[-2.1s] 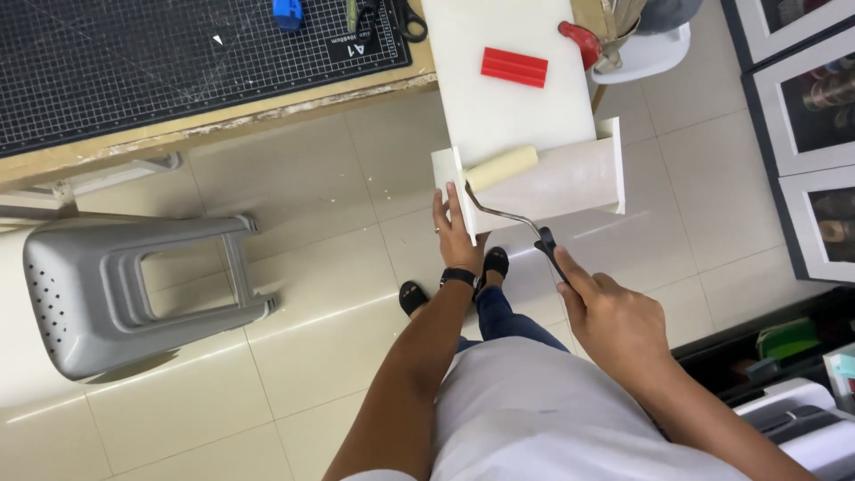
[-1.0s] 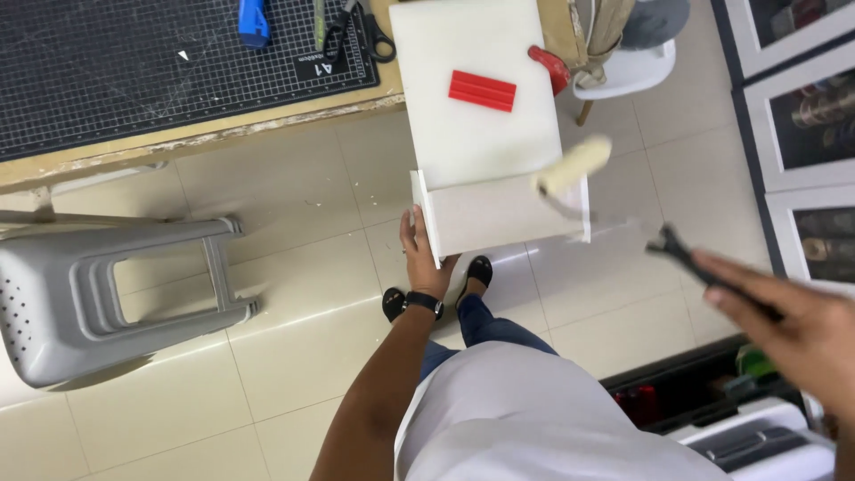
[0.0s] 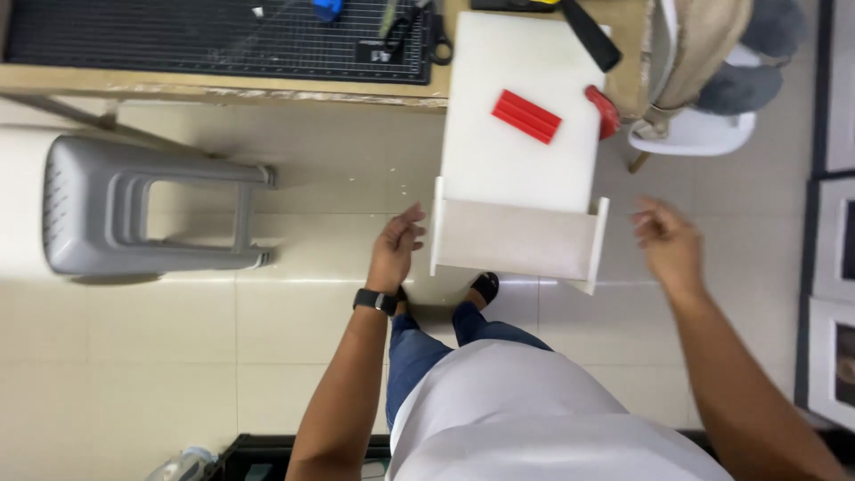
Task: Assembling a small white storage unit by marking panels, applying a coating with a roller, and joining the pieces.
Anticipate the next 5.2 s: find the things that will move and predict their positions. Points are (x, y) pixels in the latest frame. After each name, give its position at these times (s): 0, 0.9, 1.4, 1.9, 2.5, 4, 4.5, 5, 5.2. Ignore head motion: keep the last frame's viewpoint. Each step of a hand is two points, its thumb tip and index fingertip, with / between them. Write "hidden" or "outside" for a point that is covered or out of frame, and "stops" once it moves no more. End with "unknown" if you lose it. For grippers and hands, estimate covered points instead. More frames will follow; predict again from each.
left hand: (410, 229)/(417, 209) (424, 229)/(428, 206) (424, 229)/(428, 206) (424, 231)/(429, 204) (415, 270)/(428, 245) outside outside outside outside/(125, 7)
right hand: (645, 213)/(638, 196) (618, 282)/(599, 253) (613, 313)/(597, 298) (483, 303)/(472, 307) (479, 299)/(471, 301) outside outside outside outside

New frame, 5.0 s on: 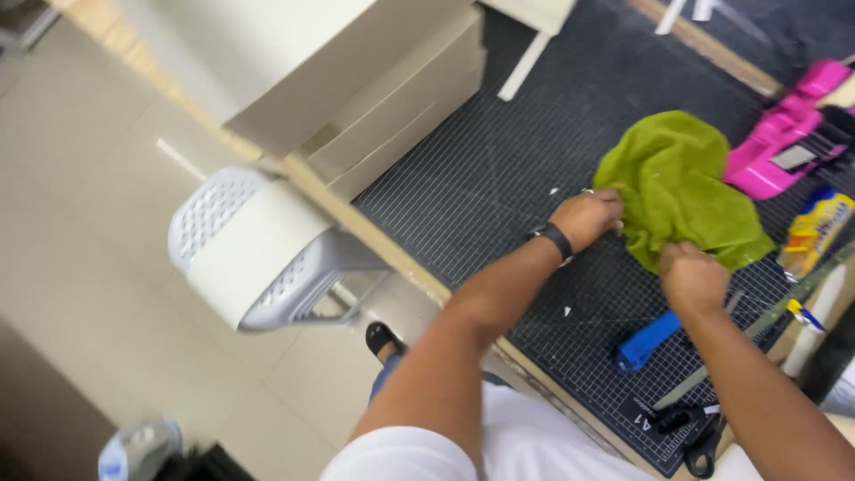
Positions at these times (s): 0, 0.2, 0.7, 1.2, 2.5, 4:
white paper sheet: (254, 251) (254, 251) (254, 251) (242, 254) (247, 249) (223, 250)
green cloth: (679, 190) (681, 191) (660, 198) stops
left hand: (616, 228)/(615, 221) (491, 267)/(483, 263) (186, 345)/(201, 361) (122, 320)/(127, 330) (180, 279)/(179, 256) (158, 276)/(145, 245)
right hand: (670, 253)/(673, 264) (669, 244)/(679, 255) (558, 246)/(557, 240) (215, 298)/(251, 296) (229, 291)/(245, 284) (194, 271)/(218, 264)

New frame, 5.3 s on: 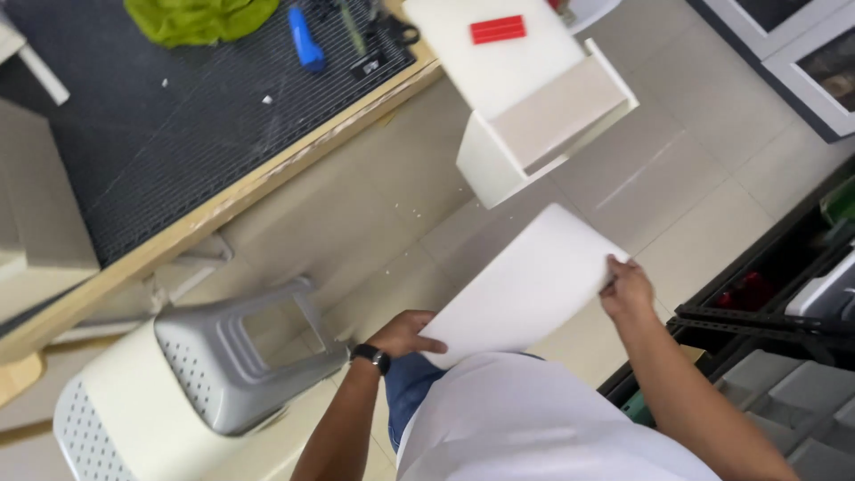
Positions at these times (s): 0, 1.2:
white paper sheet: (524, 287) (691, 11)
left hand: (450, 347)/(445, 331) outside
right hand: (610, 257)/(616, 255) (780, 34)/(761, 60)

